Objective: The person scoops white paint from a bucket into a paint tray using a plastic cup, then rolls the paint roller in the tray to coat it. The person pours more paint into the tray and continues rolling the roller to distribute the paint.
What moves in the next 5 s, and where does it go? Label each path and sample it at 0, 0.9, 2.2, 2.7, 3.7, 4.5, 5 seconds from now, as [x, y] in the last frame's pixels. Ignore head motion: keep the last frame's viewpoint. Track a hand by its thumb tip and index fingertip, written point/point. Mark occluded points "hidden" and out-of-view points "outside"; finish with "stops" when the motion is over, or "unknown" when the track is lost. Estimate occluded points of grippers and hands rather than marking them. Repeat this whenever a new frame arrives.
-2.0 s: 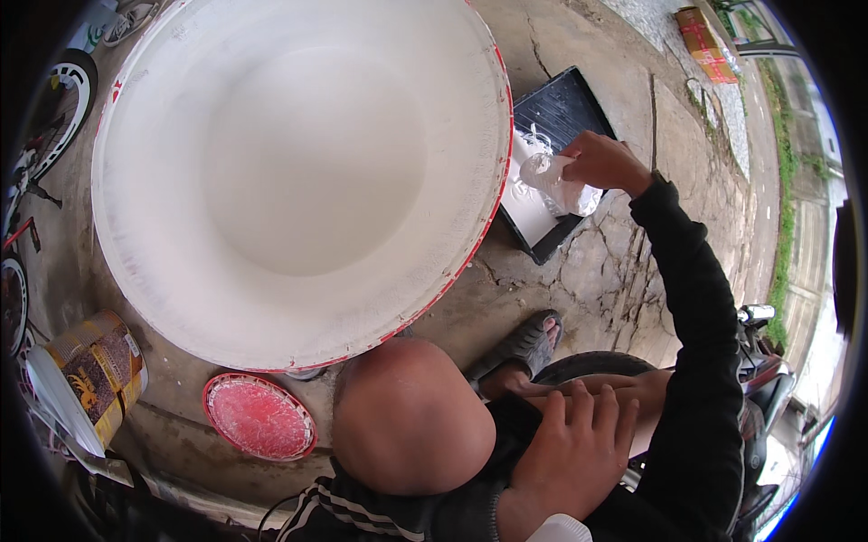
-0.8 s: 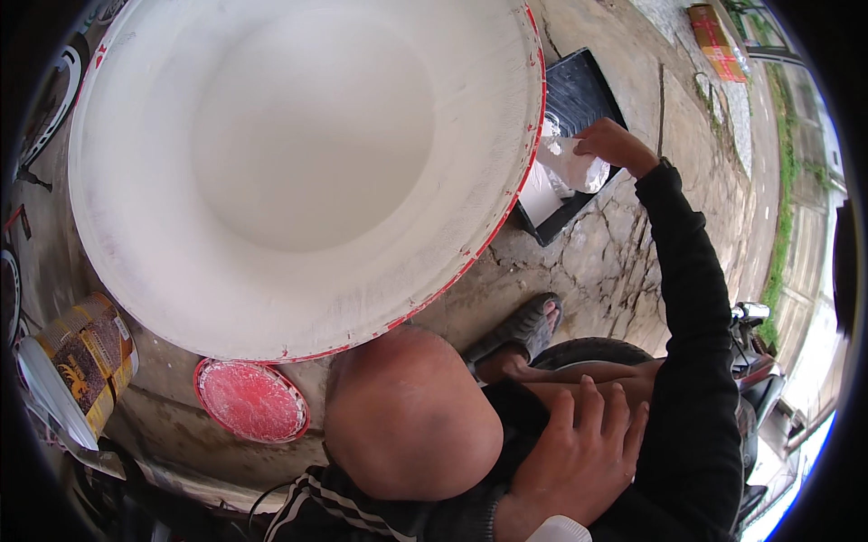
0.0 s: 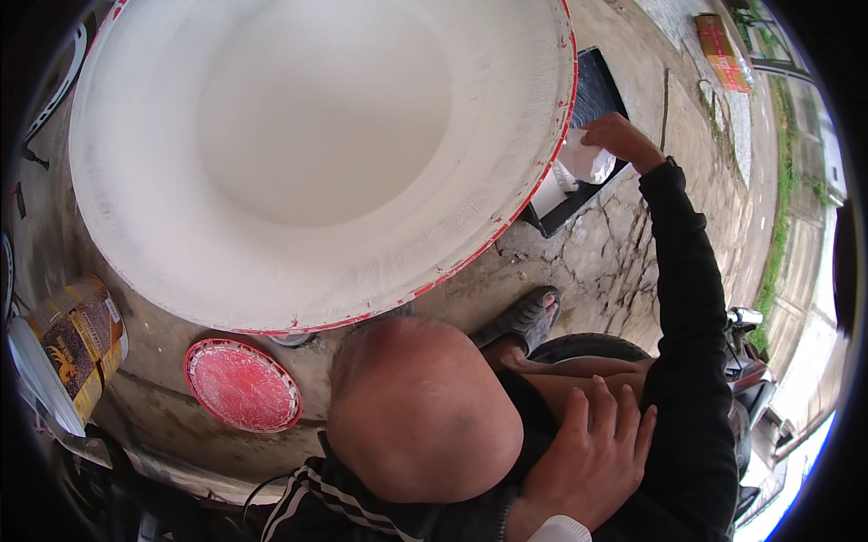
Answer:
paint-coated plastic cup: [586, 157] [594, 167] [592, 160] [574, 150] [668, 215] [213, 398] hidden
left hand: [628, 442]/[642, 400] [637, 443]/[648, 400] [630, 453]/[645, 411] [610, 398]/[627, 351] outside/[462, 541] outside outside
right hand: [587, 148]/[582, 146] [587, 142]/[587, 145] [585, 141]/[587, 143] [592, 166]/[594, 148] [666, 232]/[675, 209] [265, 477]/[207, 327] unknown

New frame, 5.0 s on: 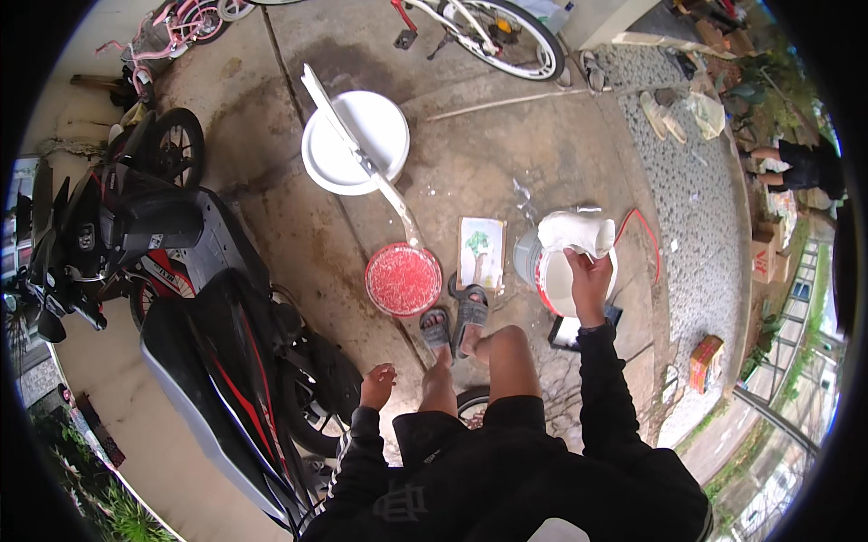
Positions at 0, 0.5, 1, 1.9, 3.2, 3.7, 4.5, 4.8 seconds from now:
paint-coated plastic cup: [575, 233] outside outside outside [94, 108] stops
left hand: [391, 368]/[390, 364] [308, 308]/[312, 310] [321, 307]/[329, 310] [142, 115]/[147, 120] [73, 117]/[72, 121] stops
right hand: [568, 250]/[581, 229] [478, 8]/outside outside outside [97, 103]/[96, 102] stops

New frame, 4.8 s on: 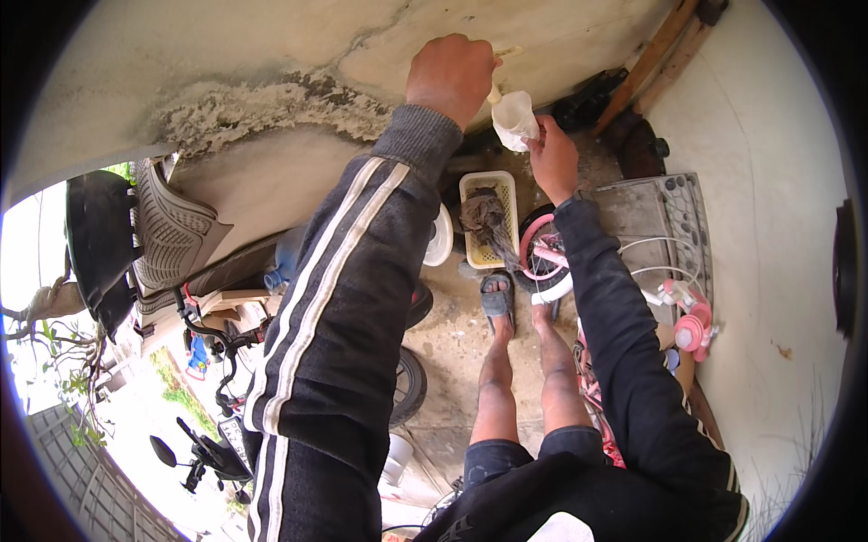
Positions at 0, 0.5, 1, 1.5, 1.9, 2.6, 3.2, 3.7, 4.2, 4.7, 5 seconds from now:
paint-coated plastic cup: [515, 121] [514, 120] [513, 120] [514, 121] [514, 121] [523, 140] [412, 404] [341, 493] [289, 485] [280, 489] [292, 493]
left hand: [497, 61]/[471, 65] [499, 61]/[473, 65] [499, 62]/[473, 63] [499, 62]/[475, 63] [498, 62]/[477, 62] [476, 86]/[487, 47] [472, 481]/[471, 472] [503, 495]/[502, 489] [444, 482]/[444, 476] [374, 484]/[376, 479] [350, 498]/[357, 494]
right hand: [527, 138]/[533, 122] [525, 136]/[531, 121] [524, 136]/[530, 121] [524, 138]/[531, 122] [524, 138]/[530, 123] [535, 156]/[541, 139] [427, 406]/[414, 399] [345, 492]/[337, 490] [291, 485]/[286, 482] [281, 488]/[276, 486] [291, 491]/[289, 491]

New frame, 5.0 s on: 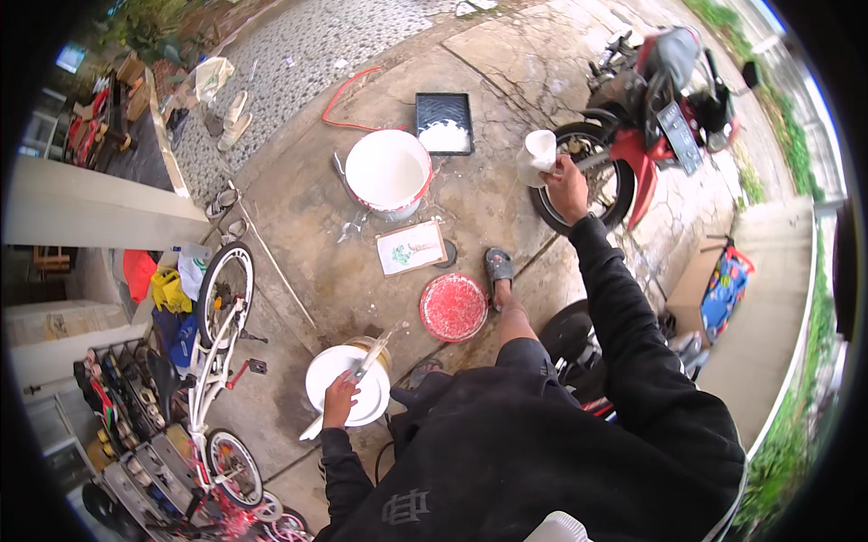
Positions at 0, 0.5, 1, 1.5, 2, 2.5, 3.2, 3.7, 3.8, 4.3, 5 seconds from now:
paint-coated plastic cup: [538, 157] [485, 106] [447, 123] [442, 130] [462, 126] [447, 127] stops
left hand: [353, 382]/[350, 371] [460, 270]/[454, 265] [513, 148]/[512, 148] [523, 146]/[521, 149] [532, 146]/[531, 150] stops
right hand: [542, 171]/[550, 160] [494, 113]/[494, 102] [456, 122]/[451, 116] [452, 127]/[447, 122] [471, 122]/[465, 117] [457, 122]/[452, 118] [459, 117]/[453, 118] [460, 115]/[452, 116] [462, 115]/[454, 115] [459, 112]/[451, 110] [455, 112]/[447, 116]

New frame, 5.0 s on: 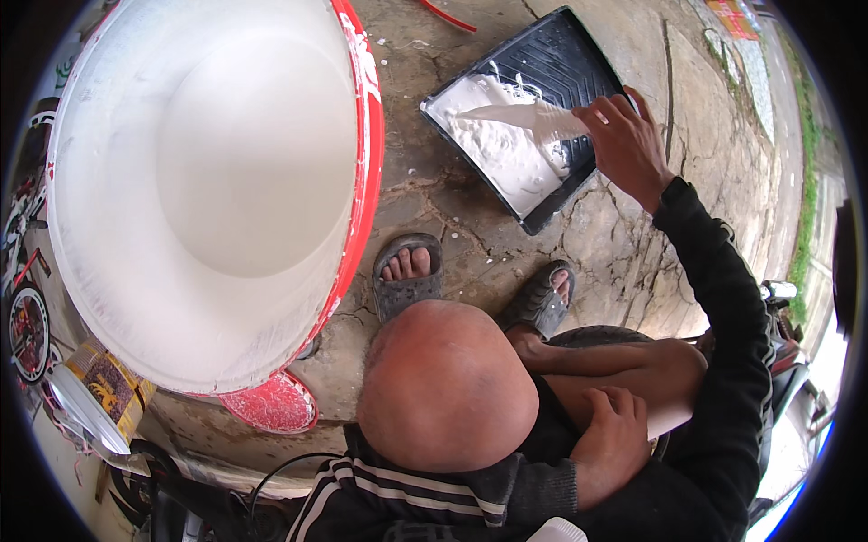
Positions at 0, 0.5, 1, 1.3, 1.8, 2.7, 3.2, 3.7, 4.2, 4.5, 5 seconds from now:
paint-coated plastic cup: [559, 125] [575, 129] [563, 127] [571, 155] [588, 151] [567, 158] [570, 150] [561, 140] [562, 149] [556, 154] [553, 164]
left hand: [625, 434]/[613, 417] [623, 436]/[611, 420] [627, 439]/[614, 422] [629, 441]/[616, 423] [634, 443]/[620, 427] [634, 400]/[621, 377] [628, 367]/[619, 356] [602, 281]/[599, 254] [574, 184]/[548, 143] [567, 188]/[539, 146] [560, 192]/[529, 150]
right hand: [602, 127]/[580, 112] [616, 141]/[596, 124] [597, 138]/[583, 119] [586, 141]/[585, 133] [625, 140]/[607, 143] [603, 158]/[584, 157] [606, 150]/[586, 146] [586, 163]/[576, 136] [579, 152]/[561, 152] [572, 162]/[554, 162] [570, 171]/[557, 182]

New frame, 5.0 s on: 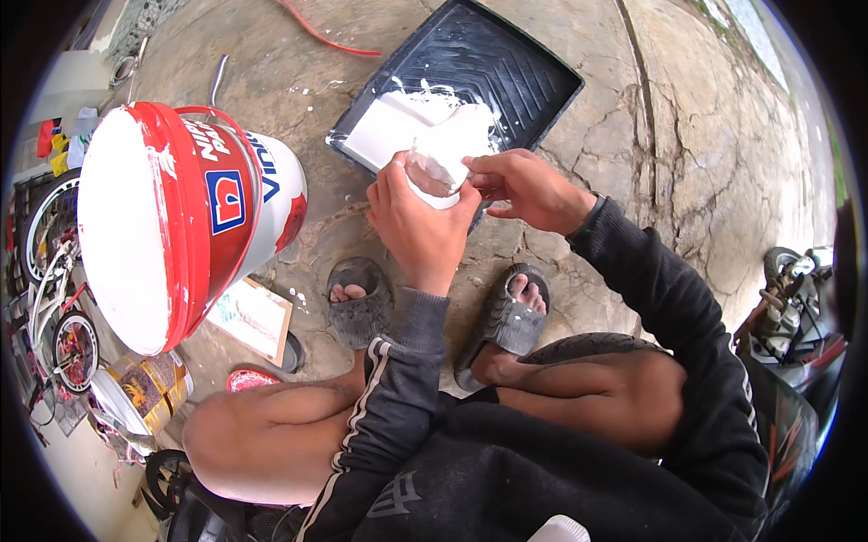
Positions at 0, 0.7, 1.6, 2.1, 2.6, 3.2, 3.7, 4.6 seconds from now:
paint-coated plastic cup: [446, 159] [440, 165] [439, 169] [432, 132] [439, 150] [459, 131] [465, 126] [475, 115]
left hand: [463, 185]/[408, 152] [446, 195]/[403, 150] [434, 196]/[395, 158] [448, 108]/[389, 92] [453, 104]/[393, 91] [383, 58]/[344, 86] [367, 98]/[356, 83] [386, 141]/[384, 100]
right hand: [469, 160]/[465, 177] [469, 186]/[444, 118] [463, 192]/[440, 136] [423, 147]/[424, 68] [415, 132]/[425, 62] [438, 124]/[457, 70] [450, 121]/[469, 72] [468, 131]/[484, 72]

